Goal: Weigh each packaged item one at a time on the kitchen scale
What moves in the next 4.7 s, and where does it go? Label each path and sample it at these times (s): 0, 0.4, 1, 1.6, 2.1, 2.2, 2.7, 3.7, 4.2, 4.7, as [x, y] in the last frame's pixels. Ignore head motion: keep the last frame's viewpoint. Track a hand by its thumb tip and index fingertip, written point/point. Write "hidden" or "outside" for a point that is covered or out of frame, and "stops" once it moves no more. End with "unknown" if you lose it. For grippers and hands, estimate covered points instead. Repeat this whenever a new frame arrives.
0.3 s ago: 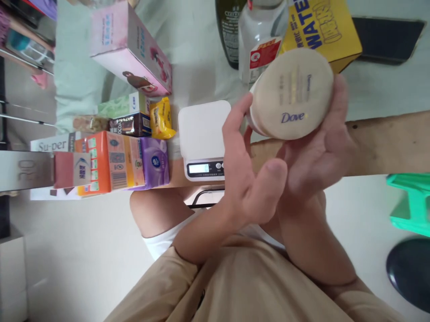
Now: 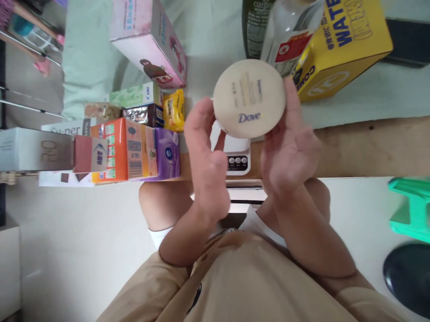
round Dove jar: [249, 100] [214, 113] [211, 111] [211, 111] [211, 111] [211, 111] [207, 119] [34, 32] [74, 54] [103, 69]
left hand: [224, 144]/[206, 102] [156, 144]/[173, 108] [184, 164]/[165, 120] [185, 187]/[166, 133] [201, 189]/[189, 136] [201, 189]/[184, 142] [180, 194]/[164, 150] [163, 213]/[154, 161] [180, 223]/[169, 174] [177, 216]/[165, 175]
right hand: [300, 128]/[277, 78] [262, 131]/[239, 95] [274, 117]/[256, 96] [265, 128]/[255, 99] [258, 131]/[252, 94] [251, 133]/[249, 89] [196, 131]/[200, 85] [32, 47]/outside unknown

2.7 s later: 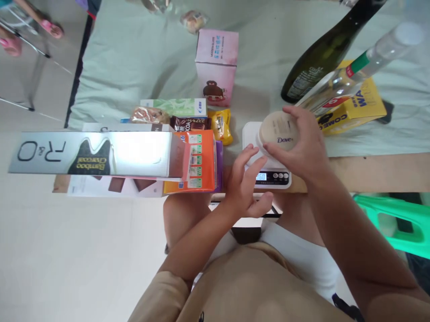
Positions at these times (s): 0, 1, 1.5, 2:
round Dove jar: [277, 136] [148, 41] [164, 64] [176, 80]
left hand: [269, 199]/[266, 158] [272, 214]/[265, 166] [281, 225]/[267, 179] [275, 218]/[263, 180]
right hand: [263, 144]/[278, 110] [140, 51]/outside unknown

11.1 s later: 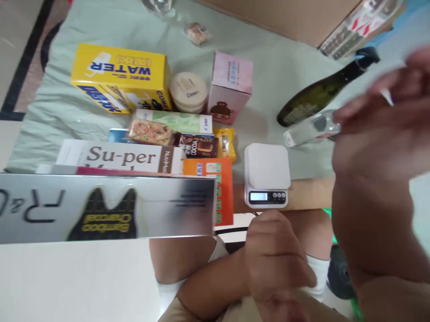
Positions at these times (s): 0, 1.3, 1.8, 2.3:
clear bottle with red and green label: [316, 128] [340, 122] [337, 136] [334, 157]
left hand: outside/[314, 283] [347, 120]/[345, 122] unknown
right hand: [403, 82]/[379, 67] [351, 146]/[328, 124] unknown

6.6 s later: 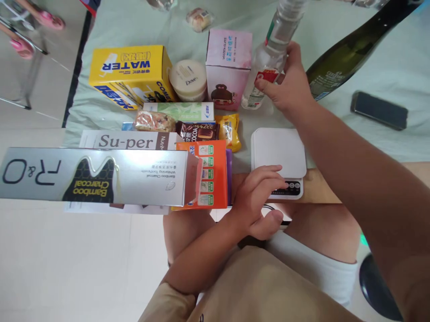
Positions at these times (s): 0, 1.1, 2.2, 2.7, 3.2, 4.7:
clear bottle with red and green label: [270, 61] [268, 83] stops
dark green glass bottle: [346, 55] hidden hidden hidden [317, 122] [321, 122]

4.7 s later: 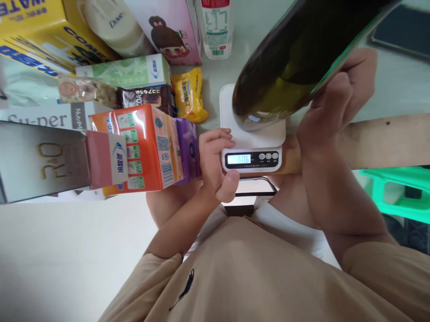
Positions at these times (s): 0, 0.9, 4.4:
dark green glass bottle: [299, 63] [318, 48] [220, 19]
left hand: [235, 188]/[234, 145] [243, 167]/[241, 134] unknown
right hand: [342, 74]/[315, 83] [283, 141]/[336, 54] [319, 138]/[325, 105]

